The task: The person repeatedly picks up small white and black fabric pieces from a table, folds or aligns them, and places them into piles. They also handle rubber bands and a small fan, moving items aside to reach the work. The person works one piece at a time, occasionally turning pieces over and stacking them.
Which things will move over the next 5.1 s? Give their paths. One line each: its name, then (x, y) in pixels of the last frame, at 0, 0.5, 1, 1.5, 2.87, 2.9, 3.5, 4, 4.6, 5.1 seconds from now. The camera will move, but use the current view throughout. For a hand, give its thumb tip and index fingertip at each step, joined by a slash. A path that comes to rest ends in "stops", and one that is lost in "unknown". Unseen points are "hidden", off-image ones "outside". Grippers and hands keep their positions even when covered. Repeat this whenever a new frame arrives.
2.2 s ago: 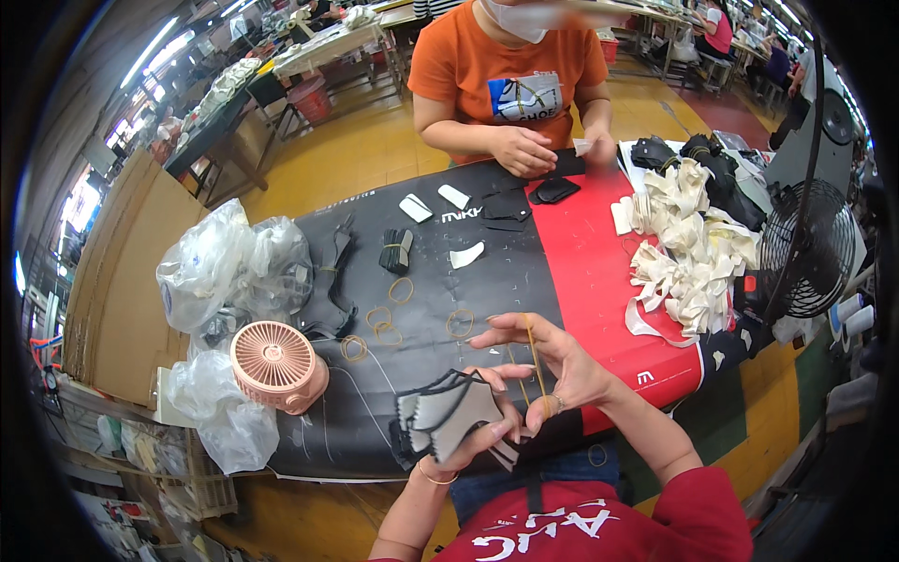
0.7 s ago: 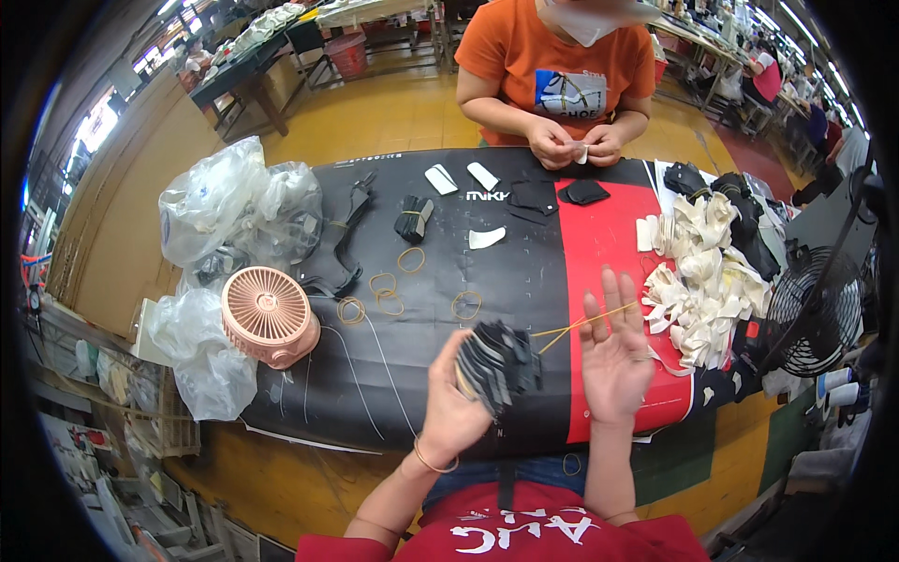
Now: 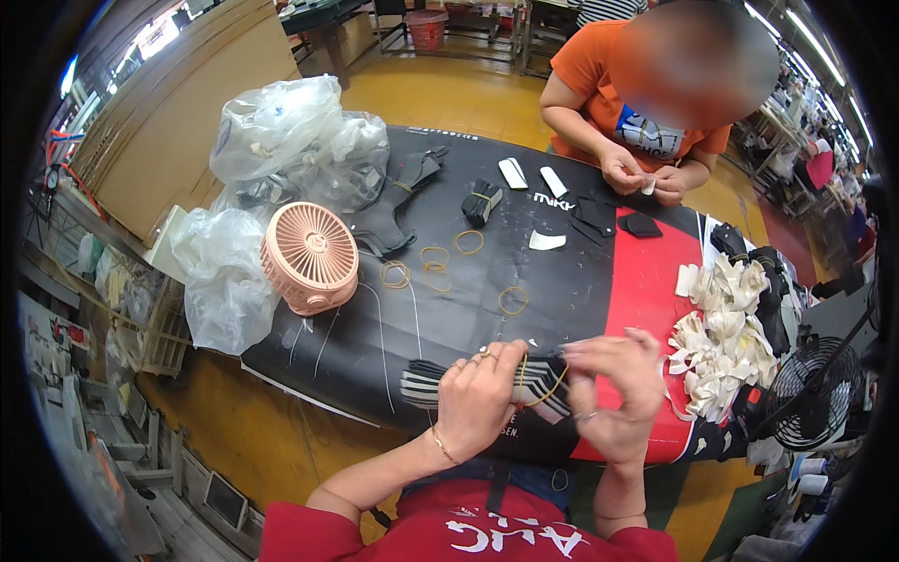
stack of grey fabric pieces with black edges: (489, 384) (368, 354) (355, 326) (355, 317) (345, 314) stops
yellow rubber band: (541, 382) (399, 334) (372, 302) (372, 302) (372, 302) (372, 302) hidden hidden hidden hidden
small bundle of black and white pieces: (483, 202) (483, 202) (482, 197) (456, 276) (365, 340) stops
stack of black Y-shaped fabric pieces: (393, 204) (393, 204) (393, 204) (393, 204) (396, 207) (395, 204) (550, 371) (499, 341) (512, 340) (518, 333)
yellow rubber band: (402, 187) (402, 187) (402, 187) (402, 187) hidden hidden (541, 399) (536, 376) (535, 391) (533, 388)
left hand: (510, 388)/(517, 347) (391, 358)/(372, 312) (367, 329)/(344, 301) (375, 334)/(349, 311) (379, 348)/(367, 335) (378, 348)/(366, 335) (517, 396)/(547, 383) (515, 344)/(518, 314) (515, 336)/(531, 316) (528, 330)/(540, 322)
right hand: (563, 380)/(574, 367) (489, 385)/(498, 322) (490, 226)/(469, 199) (463, 318)/(470, 282) (421, 198)/(408, 181) (424, 195)/(411, 177) (545, 375)/(512, 405) (534, 420)/(557, 375) (536, 417)/(542, 401) (517, 445)/(521, 431)

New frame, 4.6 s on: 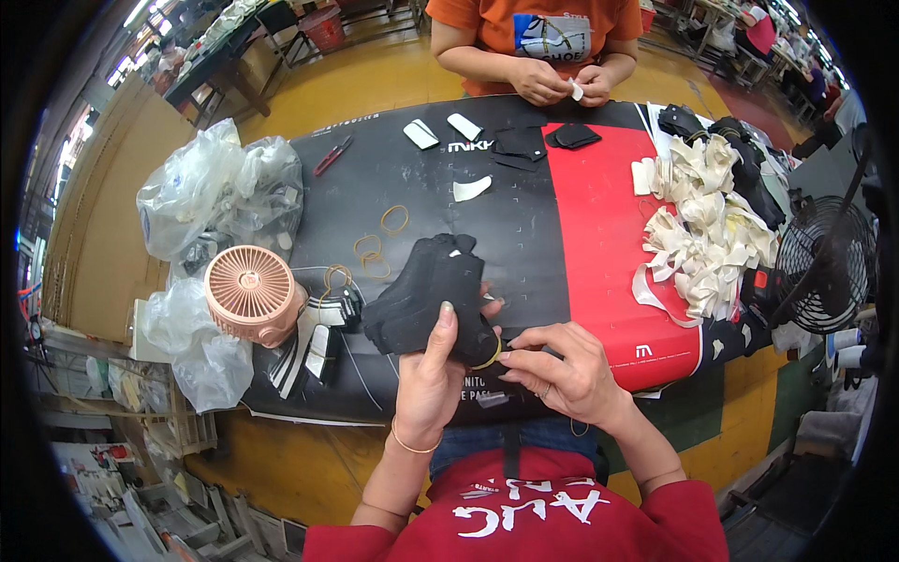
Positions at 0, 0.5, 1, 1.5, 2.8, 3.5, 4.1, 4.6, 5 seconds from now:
stack of black Y-shaped fabric pieces: (442, 309) (455, 297) (456, 302) (444, 294) (374, 306) (429, 285) (339, 354) (496, 343) (515, 362)
yellow rubber band: (490, 353) (494, 348) (494, 343) (487, 363) (517, 346) (492, 348) hidden hidden hidden
left hand: (445, 303)/(465, 275) (465, 291)/(484, 276) (475, 297)/(494, 282) (451, 292)/(471, 279) (344, 299)/(369, 275) (450, 301)/(472, 285) (300, 307)/(334, 270) (508, 385)/(517, 365) (490, 381)/(516, 345)
right hand: (510, 376)/(506, 359) (503, 410)/(500, 395) (524, 348)/(512, 325) (524, 414)/(533, 402) (618, 360)/(651, 368) (525, 359)/(524, 346) (635, 319)/(642, 312) (570, 353)/(570, 281) (549, 405)/(560, 321)

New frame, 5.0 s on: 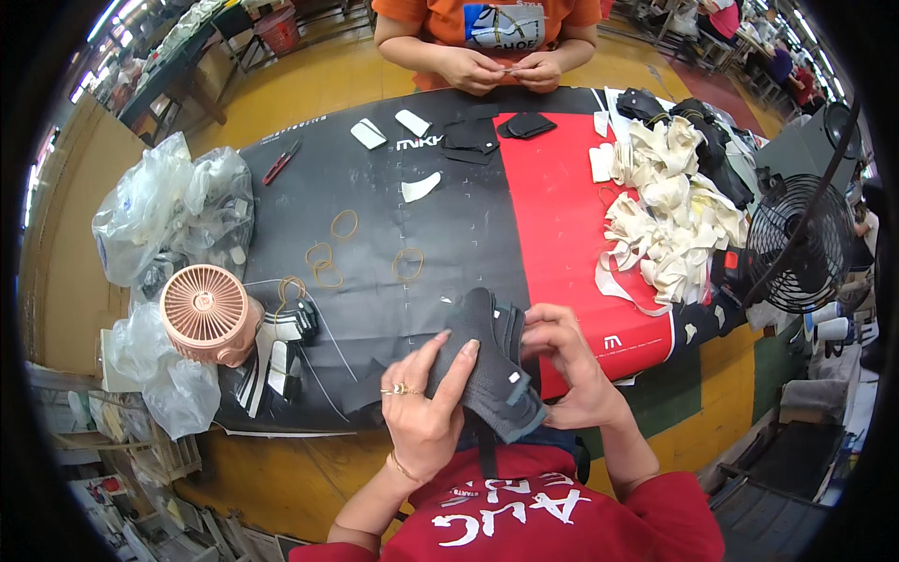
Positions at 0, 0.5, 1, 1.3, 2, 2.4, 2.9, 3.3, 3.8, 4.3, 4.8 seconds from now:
stack of black Y-shaped fabric pieces: (475, 368) (492, 376) (487, 385) (480, 406) (443, 373) (449, 371) (439, 368) (436, 355) (392, 349) (252, 382) (318, 364)
black Y-shaped fabric piece: hidden hidden hidden hidden hidden hidden hidden (452, 347) (488, 338) (527, 323) (529, 307)
left hand: (454, 386)/(476, 348) (452, 382)/(473, 347) (484, 439)/(417, 309) (453, 408)/(495, 385) (475, 395)/(478, 363) (436, 381)/(473, 368) (423, 376)/(452, 356) (407, 366)/(439, 344) (374, 357)/(407, 329) (236, 420)/(256, 359) (306, 392)/(331, 353)
right hand: (517, 407)/(519, 322) (519, 364)/(505, 312) (518, 407)/(488, 323) (509, 408)/(442, 337) (472, 369)/(469, 348) (468, 365)/(465, 333) (461, 364)/(465, 352) (461, 371)/(465, 353) (506, 318)/(502, 294) (534, 314)/(530, 294) (557, 288)/(564, 257)

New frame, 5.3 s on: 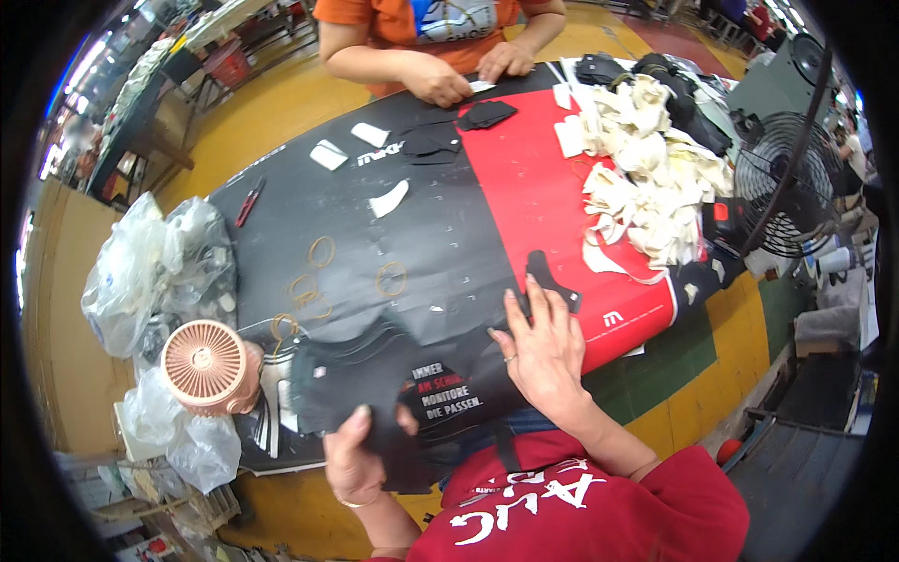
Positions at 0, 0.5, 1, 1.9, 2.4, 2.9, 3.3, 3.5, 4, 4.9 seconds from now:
stack of black Y-shaped fabric pieces: (362, 386) (434, 387) (403, 392) (284, 431) (426, 386) (472, 379) (475, 389) (459, 435) (402, 391) (380, 387)
black Y-shaped fabric piece: (534, 298) (536, 320) (536, 320) (536, 320) (536, 320) (536, 320) (536, 320) (536, 320) (538, 318) (550, 300)
black Y-shaped fabric piece: hidden hidden (416, 373) (401, 301) stops
left hand: (356, 410)/(376, 375) (458, 410)/(445, 367) (415, 406)/(404, 376) (287, 439)/(285, 405) (450, 401)/(448, 365) (462, 407)/(439, 345) (490, 451)/(388, 365) (457, 481)/(452, 381) (426, 412)/(434, 404) (402, 412)/(416, 393)
right hand: (499, 337)/(513, 297) (483, 379)/(486, 346) (418, 393)/(412, 350) (450, 290)/(464, 251) (455, 384)/(466, 334) (494, 386)/(469, 309) (489, 416)/(455, 336) (485, 459)/(425, 392) (532, 337)/(506, 312) (540, 335)/(545, 307)

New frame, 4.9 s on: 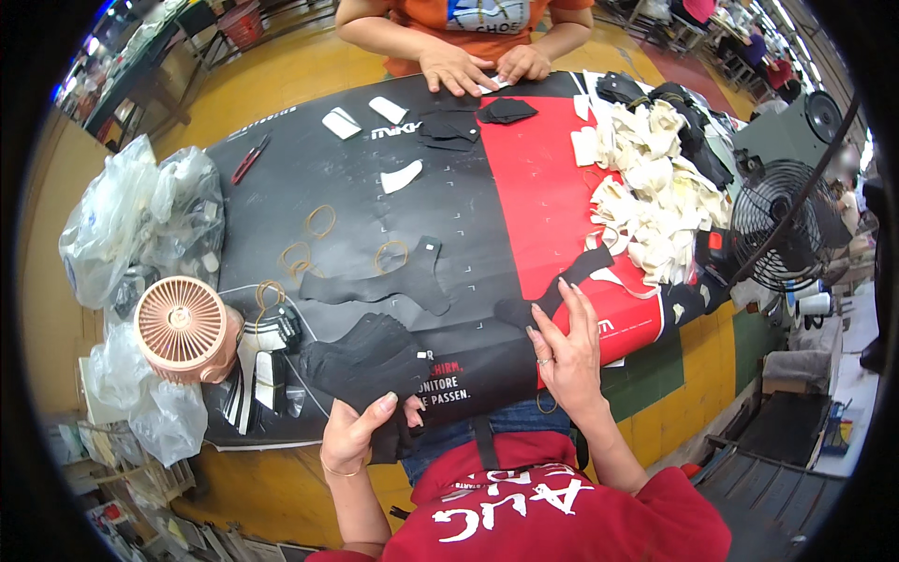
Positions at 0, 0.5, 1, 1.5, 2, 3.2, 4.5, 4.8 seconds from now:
stack of black Y-shaped fabric pieces: (368, 370) (388, 382) (409, 376) (410, 377) (416, 385) (438, 396) (391, 349) (401, 346)
black Y-shaped fabric piece: (551, 299) (547, 286) (547, 286) (547, 286) (547, 286) (547, 286) (540, 251) (523, 255)
black Y-shaped fabric piece: (398, 281) (398, 281) (395, 279) (390, 272) (462, 195) (365, 324) stops
left hand: (390, 397)/(404, 379) (393, 394)/(421, 392) (419, 382)/(441, 389) (420, 386)/(441, 395) (430, 401)/(449, 406) (452, 430)/(467, 434) (400, 353)/(415, 353) (411, 352)/(432, 356)
right hand: (531, 335)/(540, 307) (433, 293)/(434, 252) (420, 300)/(423, 251) (416, 287)/(412, 243) (442, 258)/(428, 168) (442, 283)/(434, 248) (564, 257)/(566, 246) (556, 248)/(563, 235)

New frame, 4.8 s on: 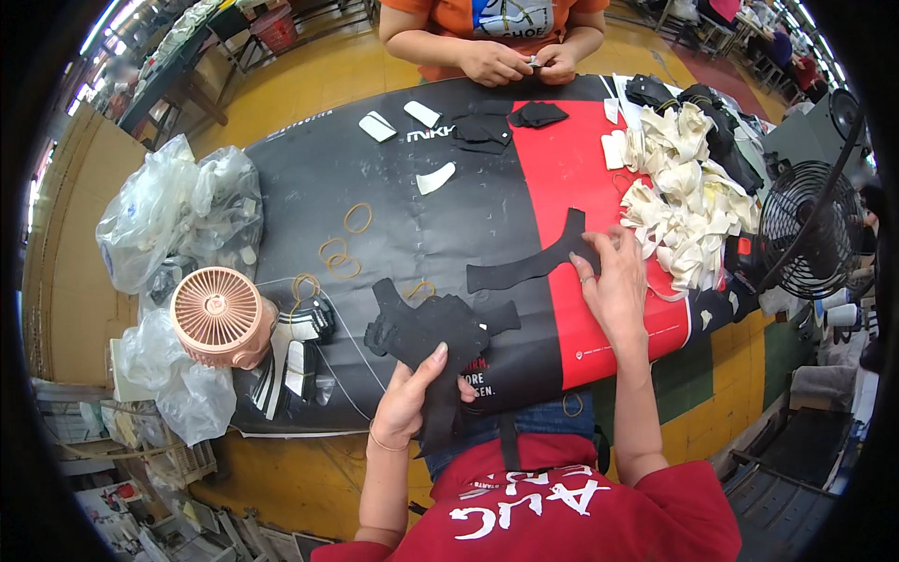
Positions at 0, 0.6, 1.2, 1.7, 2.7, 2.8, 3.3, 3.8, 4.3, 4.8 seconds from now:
stack of black Y-shaped fabric pieces: (430, 341) (457, 360) (457, 362) (433, 360) (379, 371) (382, 370) (346, 398) (364, 409) (442, 377) (453, 377)
black Y-shaped fabric piece: hidden hidden (496, 378) (566, 225) stops
black Y-shaped fabric piece: hidden hidden hidden hidden (499, 316) (464, 353) (495, 297) (402, 312) stops
left hand: (440, 347)/(461, 352) (432, 354)/(477, 342) (420, 351)/(471, 338) (438, 374)/(463, 359) (388, 376)/(374, 352) (388, 378)/(376, 355) (345, 394)/(351, 368) (353, 424)/(386, 380) (482, 426)/(486, 388) (474, 420)/(478, 383)
right hand: (586, 250)/(593, 238) (465, 382)/(477, 346) (509, 360)/(520, 348) (562, 285)/(573, 257) (500, 342)/(490, 324) (462, 381)/(455, 348) (487, 335)/(470, 305) (432, 304)/(423, 260) (477, 403)/(480, 375) (506, 404)/(502, 372)

